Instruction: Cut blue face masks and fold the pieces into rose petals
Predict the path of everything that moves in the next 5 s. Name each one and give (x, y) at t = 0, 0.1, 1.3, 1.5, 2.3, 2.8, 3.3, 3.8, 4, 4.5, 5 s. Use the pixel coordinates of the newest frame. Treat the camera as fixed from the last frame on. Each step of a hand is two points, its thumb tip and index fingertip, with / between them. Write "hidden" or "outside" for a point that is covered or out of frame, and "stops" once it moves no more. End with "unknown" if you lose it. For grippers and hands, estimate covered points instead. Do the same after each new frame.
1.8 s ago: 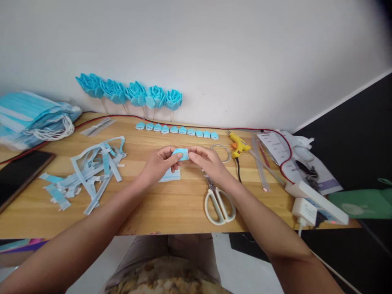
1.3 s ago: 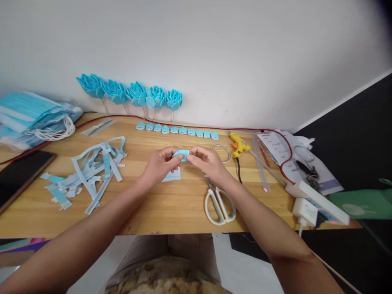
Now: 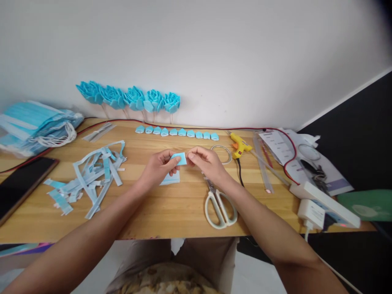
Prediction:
small blue mask piece (petal): (179, 158) (181, 160) (181, 158) (181, 158) (178, 158) (179, 157) (179, 158) (180, 161) (181, 161) (183, 164) (184, 168)
small white tape piece: hidden hidden hidden hidden hidden hidden hidden (208, 176) (210, 176) (191, 159) (187, 164)
left hand: (183, 158)/(178, 164) (184, 159)/(179, 164) (185, 164)/(180, 169) (186, 163)/(181, 170) (181, 160)/(178, 165) (180, 160)/(178, 165) (180, 161)/(178, 165) (184, 163)/(179, 167) (184, 163)/(179, 167) (187, 165)/(180, 170) (190, 169)/(182, 174)
right hand: (189, 155)/(189, 161) (188, 154)/(187, 160) (186, 157)/(189, 162) (186, 157)/(190, 162) (204, 141)/(204, 147) (211, 183)/(211, 180) (210, 179)/(209, 182) (211, 178)/(211, 181) (213, 176)/(212, 178) (196, 160)/(189, 161) (193, 167)/(185, 166)

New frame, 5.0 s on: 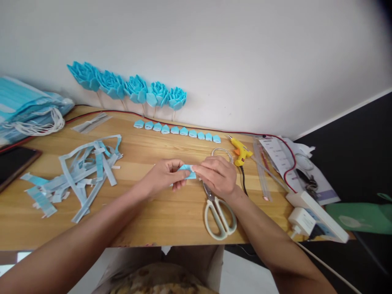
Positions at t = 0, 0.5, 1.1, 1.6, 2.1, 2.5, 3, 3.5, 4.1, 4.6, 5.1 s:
small blue mask piece (petal): (188, 171) (188, 170) (187, 169) (187, 169) (188, 168) (188, 171) (192, 167) (190, 161) stops
left hand: (194, 173)/(185, 178) (195, 172)/(185, 178) (191, 171)/(183, 177) (189, 171)/(183, 177) (191, 169)/(183, 175) (189, 174)/(181, 179) (192, 168)/(186, 176) (191, 168)/(182, 172) (189, 165)/(182, 170) stops
right hand: (199, 171)/(189, 170) (196, 172)/(188, 171) (198, 162)/(191, 154) (190, 173)/(185, 158) (193, 171)/(186, 159) (190, 171)/(184, 161) (196, 164)/(190, 152) (197, 162)/(191, 149) (193, 168)/(188, 151) (193, 166)/(188, 154) (195, 163)/(195, 148)

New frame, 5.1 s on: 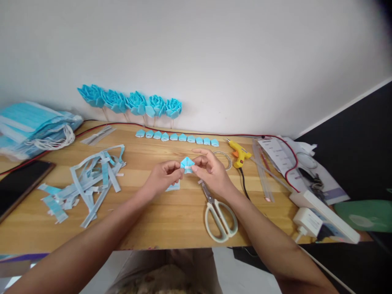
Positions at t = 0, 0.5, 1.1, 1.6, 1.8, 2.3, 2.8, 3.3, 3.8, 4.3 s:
left hand: (186, 170)/(180, 177) (187, 170)/(183, 177) (186, 169)/(182, 179) (185, 169)/(182, 174) (185, 168)/(181, 173) (181, 164)/(179, 163) (185, 170)/(184, 168) (186, 170)/(183, 172) stops
right hand: (192, 167)/(192, 152) (192, 168)/(191, 158) (189, 170)/(187, 167) (190, 169)/(187, 165) (189, 173)/(187, 154) (192, 168)/(189, 153) (190, 171)/(186, 156) stops

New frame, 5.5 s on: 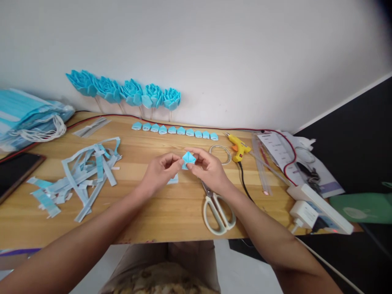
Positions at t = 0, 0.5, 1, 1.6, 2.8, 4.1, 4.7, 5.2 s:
small blue mask piece (petal): (188, 160) (185, 158) (180, 157) (180, 157) (183, 160) (187, 167) (184, 167) (184, 163)
small white tape piece: hidden hidden (201, 171) (201, 171) (204, 171) (190, 162) (187, 164) (186, 162)
left hand: (185, 162)/(182, 167) (184, 161)/(178, 167) (184, 161)/(178, 165) (185, 158)/(181, 158) (188, 162)/(186, 160) (191, 167)/(190, 170) (188, 164)/(184, 174) (186, 162)/(183, 169)
right hand: (188, 165)/(184, 149) (191, 161)/(186, 148) (195, 157)/(190, 147) (206, 162)/(200, 162) (207, 173)/(204, 174) (197, 164)/(188, 161) (193, 165)/(186, 165) (198, 158)/(192, 148)

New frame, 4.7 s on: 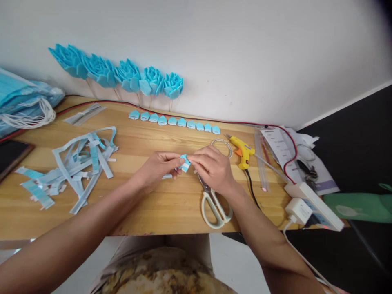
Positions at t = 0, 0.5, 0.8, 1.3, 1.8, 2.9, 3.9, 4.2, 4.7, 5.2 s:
small white tape piece: (188, 159) (187, 157) (189, 161) (187, 160) (186, 163) (196, 155) hidden hidden hidden hidden
left hand: (189, 160)/(184, 169) (187, 157)/(184, 164) (189, 161)/(184, 166) (188, 160)/(184, 165) (188, 160)/(182, 167) (193, 165)/(192, 168) (189, 168)/(194, 154) (188, 163)/(194, 152) (187, 161)/(188, 142) (184, 159)/(183, 135)
right hand: (194, 161)/(187, 160) (199, 154)/(194, 143) (196, 158)/(191, 147) (194, 158)/(194, 157) (192, 162)/(188, 161) (204, 155)/(199, 155) (194, 166)/(186, 166) (195, 165)/(186, 166) (192, 164)/(186, 154) (191, 162)/(187, 145)

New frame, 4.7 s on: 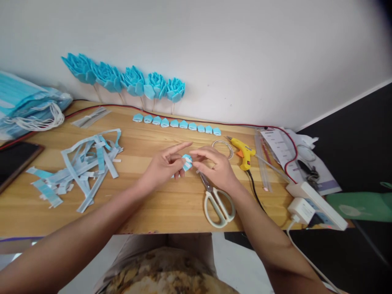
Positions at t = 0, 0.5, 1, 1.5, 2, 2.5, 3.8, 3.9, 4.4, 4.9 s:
small blue mask piece (petal): (187, 162) (190, 158) (191, 160) (194, 166) (192, 157) (187, 162) (192, 170) (191, 170) (193, 170) (190, 165)
left hand: (190, 160)/(191, 143) (187, 159)/(186, 136) (189, 160)/(186, 164) (190, 165)/(188, 170) (190, 158)/(187, 163) (188, 158)/(187, 162) (192, 165)/(188, 170) (191, 164)/(188, 170) (194, 167)/(189, 170) (192, 159)/(188, 162)
right hand: (194, 163)/(189, 154) (194, 162)/(190, 145) (195, 164)/(189, 145) (193, 162)/(190, 145) (194, 162)/(190, 146) (194, 165)/(187, 148) stops

